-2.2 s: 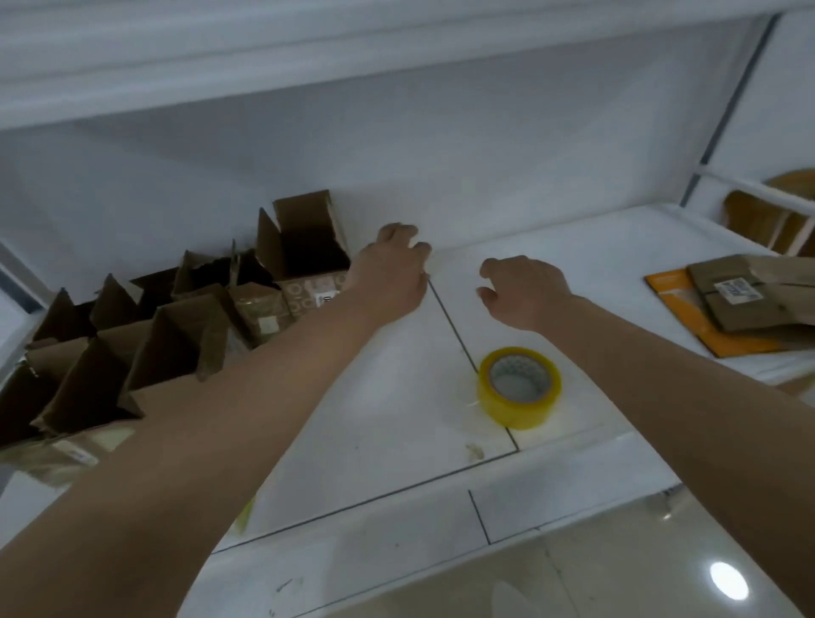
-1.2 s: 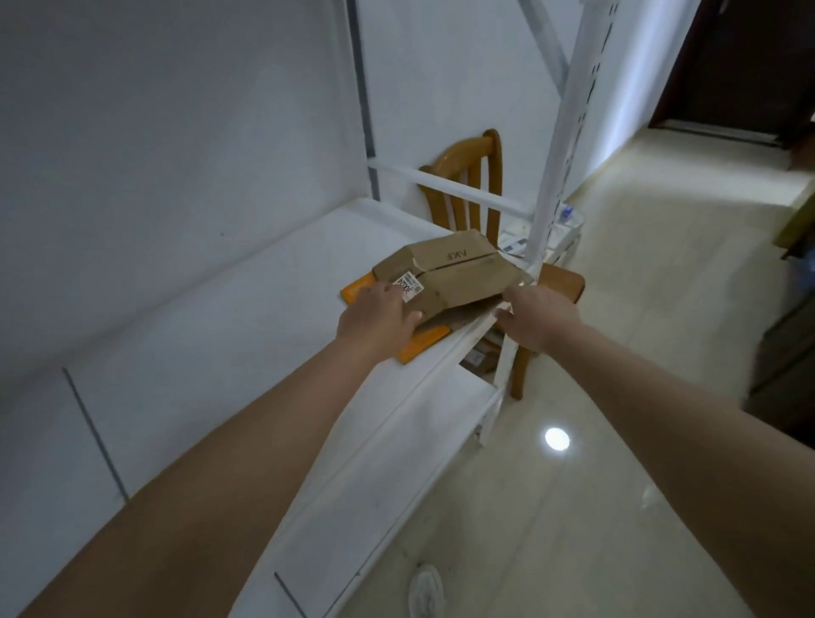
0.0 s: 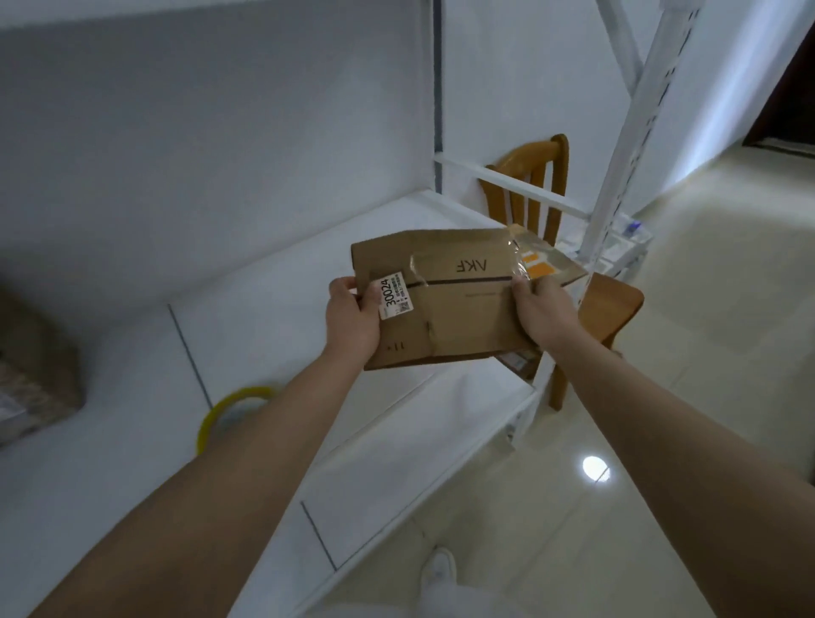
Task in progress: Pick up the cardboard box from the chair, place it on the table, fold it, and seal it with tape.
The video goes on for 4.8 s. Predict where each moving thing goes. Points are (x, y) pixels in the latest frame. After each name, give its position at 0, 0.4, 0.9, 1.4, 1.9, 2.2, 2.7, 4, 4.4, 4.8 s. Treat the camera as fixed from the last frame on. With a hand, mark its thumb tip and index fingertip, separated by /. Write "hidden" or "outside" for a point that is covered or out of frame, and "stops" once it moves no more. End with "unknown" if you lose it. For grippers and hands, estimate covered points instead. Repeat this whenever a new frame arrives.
brown AKF cardboard box: (443, 297) (273, 358) (47, 454) (68, 485) (62, 506) (52, 511) (57, 511) (66, 509) (62, 513) (58, 514)
yellowish packing tape roll: (238, 418) (238, 418) (238, 418) (238, 418) (238, 418) (238, 418) (238, 418) (238, 418) (238, 418) (252, 428)
left hand: (371, 279)/(358, 279) (117, 381)/(114, 367) outside outside outside outside outside outside outside outside
right hand: (516, 270)/(521, 287) (336, 315)/(338, 333) (81, 367)/(69, 423) (32, 425)/(66, 432) (40, 457)/(18, 448) (60, 453)/(33, 447) (68, 456)/(25, 457) (36, 454)/(46, 441) (22, 456)/(31, 451) (239, 484)/(242, 441)

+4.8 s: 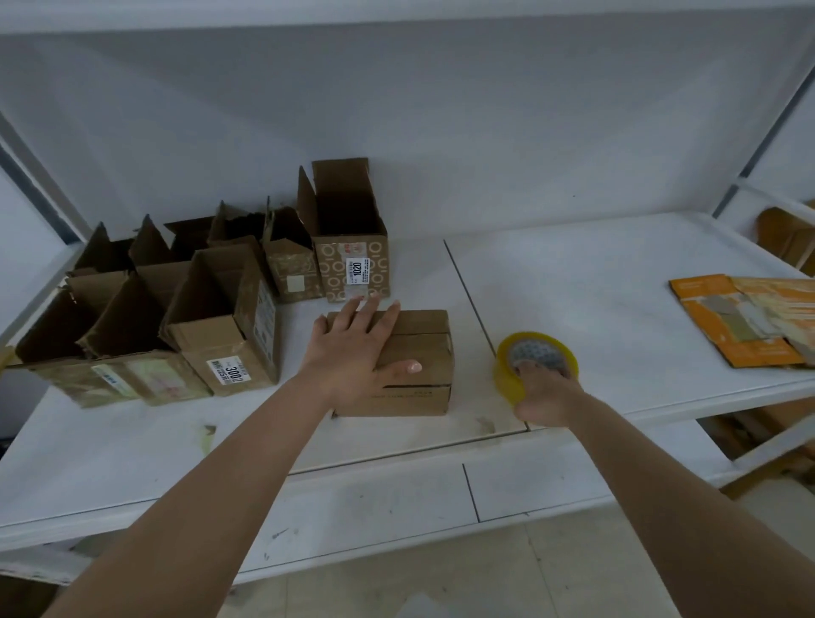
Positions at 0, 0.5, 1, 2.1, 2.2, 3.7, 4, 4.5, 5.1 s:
brown AKF cardboard box: (401, 363) (402, 364) (403, 376) (406, 370) (404, 369) (401, 376) (405, 381) (404, 366) (409, 365)
yellowish packing tape roll: (536, 367) (533, 328) (427, 310) (401, 297) (418, 298) (405, 312) (407, 314) (476, 320) (508, 388)
left hand: (418, 364)/(397, 301) (418, 370)/(397, 301) (422, 378)/(392, 309) (335, 289)/(360, 294) (329, 290)/(351, 293) (326, 319)/(323, 307) (420, 364)/(390, 294) (413, 383)/(383, 305) (414, 381)/(389, 302)
right hand: (521, 406)/(517, 373) (507, 317)/(511, 323) (420, 275)/(412, 286) (382, 269)/(391, 282) (374, 269)/(396, 281) (346, 265)/(393, 286) (346, 261)/(388, 295) (419, 264)/(463, 292) (456, 338)/(494, 371)

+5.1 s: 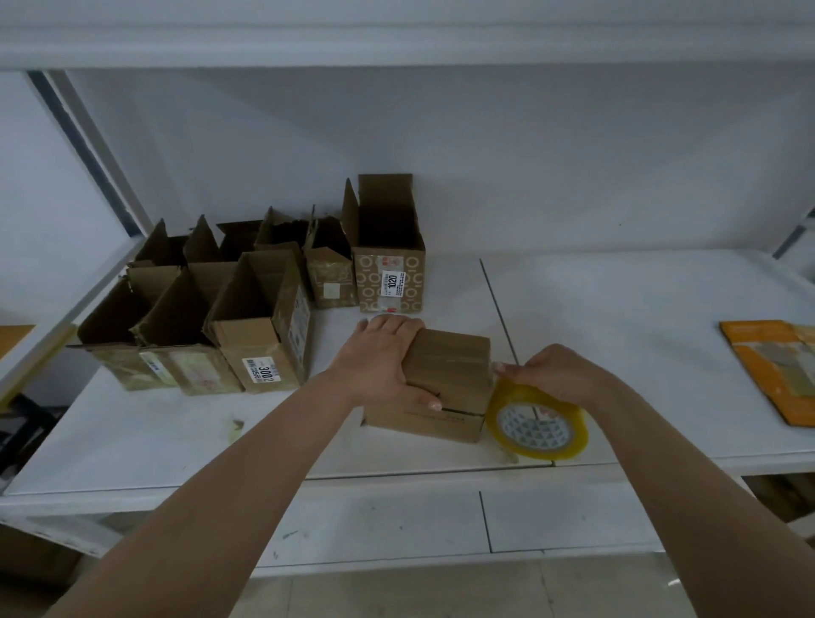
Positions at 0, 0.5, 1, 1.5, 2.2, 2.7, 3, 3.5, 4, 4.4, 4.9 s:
brown AKF cardboard box: (436, 384) (420, 381) (417, 373) (423, 374) (422, 371) (415, 367) (419, 367) (420, 366) stops
yellowish packing tape roll: (536, 419) (526, 425) (513, 420) (515, 426) (548, 444) (547, 460) (536, 469) (538, 473) (540, 463) (536, 465) (544, 474)
yellow utility knife: (289, 431) (289, 431) (301, 427) (472, 315) (491, 361) (499, 371) (464, 322) (484, 328) (506, 381) (478, 315) (487, 328)
left hand: (440, 402)/(421, 319) (477, 401)/(480, 337) (288, 439)/(291, 431) (472, 314)/(473, 348) (486, 355)/(466, 378) (491, 360)/(468, 373) (459, 319)/(464, 349) (499, 359)/(468, 337) (493, 371)/(474, 391) (467, 316)/(468, 347) (493, 357)/(472, 343)
right hand: (486, 362)/(523, 400) (486, 371)/(492, 374) (473, 369)/(483, 379) (491, 379)/(485, 381) (515, 383)/(501, 391) (514, 385)/(506, 398) (511, 394)/(503, 403) (519, 393)/(506, 407) (518, 385)/(505, 394) (516, 387)/(505, 402) (512, 391)/(502, 412)

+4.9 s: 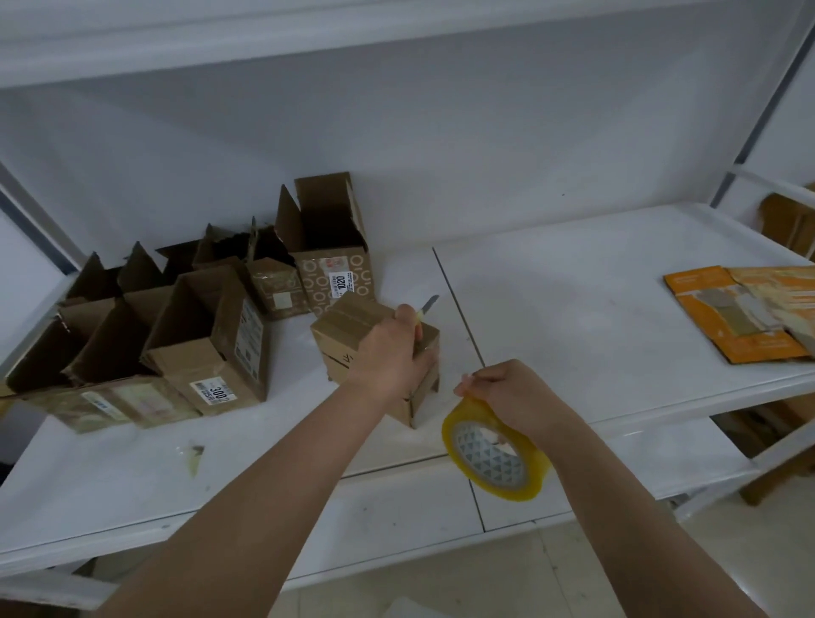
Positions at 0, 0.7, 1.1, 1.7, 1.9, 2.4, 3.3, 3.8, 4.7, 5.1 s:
brown AKF cardboard box: (374, 358) (380, 356) (380, 352) (379, 352) (384, 355) (383, 355) (352, 343) stops
yellowish packing tape roll: (495, 449) (488, 448) (485, 452) (486, 456) (497, 463) (495, 453) (462, 431) (444, 440) (477, 398) (466, 413)
yellow utility knife: (420, 315) (440, 366) (444, 366) (445, 374) (406, 309) (425, 326) (385, 351) (378, 361) (276, 353) (307, 377)
left hand: (437, 343)/(414, 332) (439, 356)/(406, 375) (443, 357)/(417, 373) (444, 362)/(422, 377) (410, 309)/(405, 339) (426, 376)/(416, 343) (436, 336)/(422, 370) (413, 362)/(401, 388) (298, 340)/(298, 367) (327, 365)/(333, 390)
right hand: (457, 374)/(450, 395) (464, 373)/(464, 397) (466, 372)/(470, 403) (464, 376)/(464, 410) (475, 385)/(474, 413) (464, 377)/(467, 406) (422, 347)/(415, 374) (407, 361)/(398, 387) (420, 344)/(442, 356) (412, 365)/(436, 375)

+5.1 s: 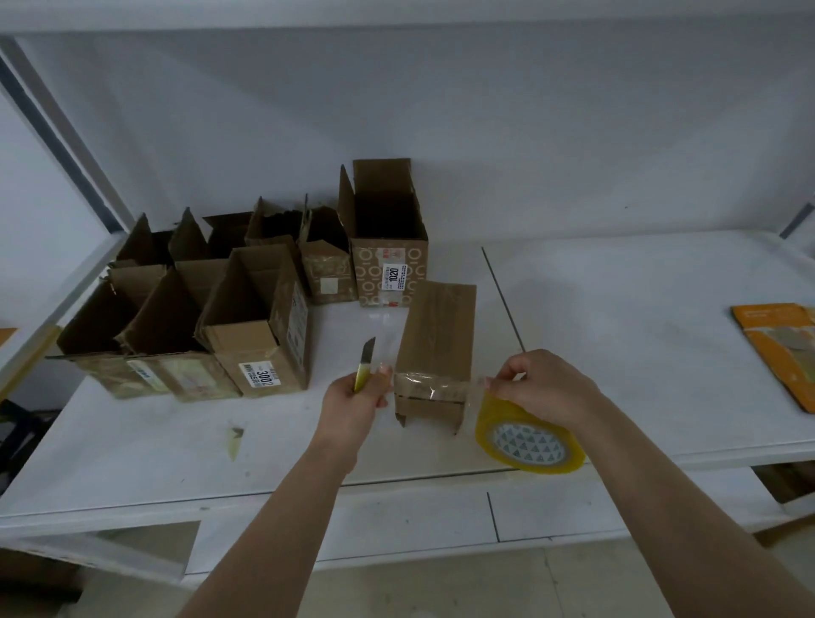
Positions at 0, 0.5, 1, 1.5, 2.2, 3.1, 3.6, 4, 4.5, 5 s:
brown AKF cardboard box: (436, 356) (436, 356) (437, 352) (442, 353) (445, 353) (455, 354) (469, 369) (455, 367) (468, 369) (473, 364)
yellowish packing tape roll: (530, 433) (514, 436) (508, 432) (552, 439) (553, 464) (579, 490) (592, 458) (596, 462) (576, 454) (570, 462)
yellow utility knife: (363, 373) (363, 379) (466, 318) (482, 341) (488, 376) (476, 328) (448, 332) (516, 350) (437, 347) (488, 352)
left hand: (384, 363)/(388, 390) (383, 364)/(386, 399) (469, 314)/(462, 353) (478, 337)/(457, 369) (487, 364)/(456, 381) (485, 374)/(458, 349) (439, 354)/(466, 320) (531, 357)/(489, 335) (459, 340)/(458, 349) (542, 345)/(510, 390)
right hand: (475, 375)/(498, 387) (467, 373)/(484, 385) (476, 383)/(480, 388) (505, 386)/(493, 383) (511, 388)/(506, 404) (545, 418)/(541, 429) (563, 382)/(555, 393) (560, 383)/(555, 393) (536, 374)/(525, 386) (529, 376)/(515, 380)

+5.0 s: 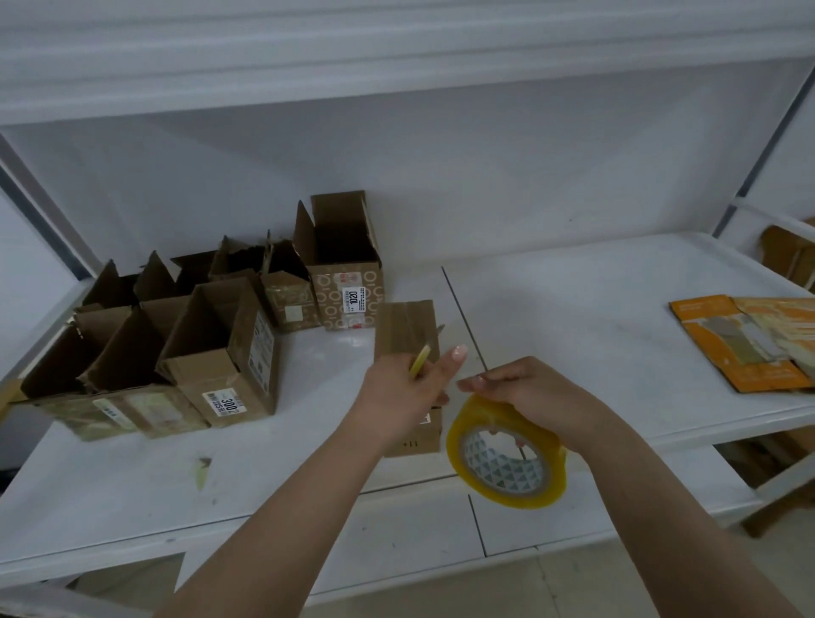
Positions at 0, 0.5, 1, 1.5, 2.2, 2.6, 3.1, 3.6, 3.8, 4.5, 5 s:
brown AKF cardboard box: (409, 372) (409, 372) (409, 372) (409, 372) (409, 372) (409, 372) (409, 372) (399, 370) (392, 374) (396, 373) (398, 372)
yellowish packing tape roll: (506, 452) (488, 458) (482, 433) (481, 428) (520, 412) (510, 426) (496, 438) (477, 434) (474, 435) (511, 436) (528, 461)
yellow utility knife: (422, 358) (433, 359) (399, 357) (380, 354) (320, 367) (339, 388) (350, 395) (425, 332) (410, 335) (436, 377) (423, 344)
left hand: (461, 345)/(449, 392) (461, 363)/(448, 382) (420, 354)/(407, 376) (401, 347)/(384, 373) (339, 357)/(332, 381) (357, 375)/(363, 399) (369, 373)/(364, 411) (423, 327)/(418, 362) (406, 331)/(399, 367) (438, 367)/(410, 395) (430, 344)/(407, 373)
right hand: (464, 377)/(454, 382) (455, 383)/(446, 393) (471, 369)/(467, 388) (462, 362)/(458, 381) (453, 356)/(477, 362) (448, 374)/(472, 378) (445, 373)/(466, 384) (441, 381)/(449, 387) (447, 385)/(447, 382) (468, 381)/(459, 389) (490, 394)/(484, 403)

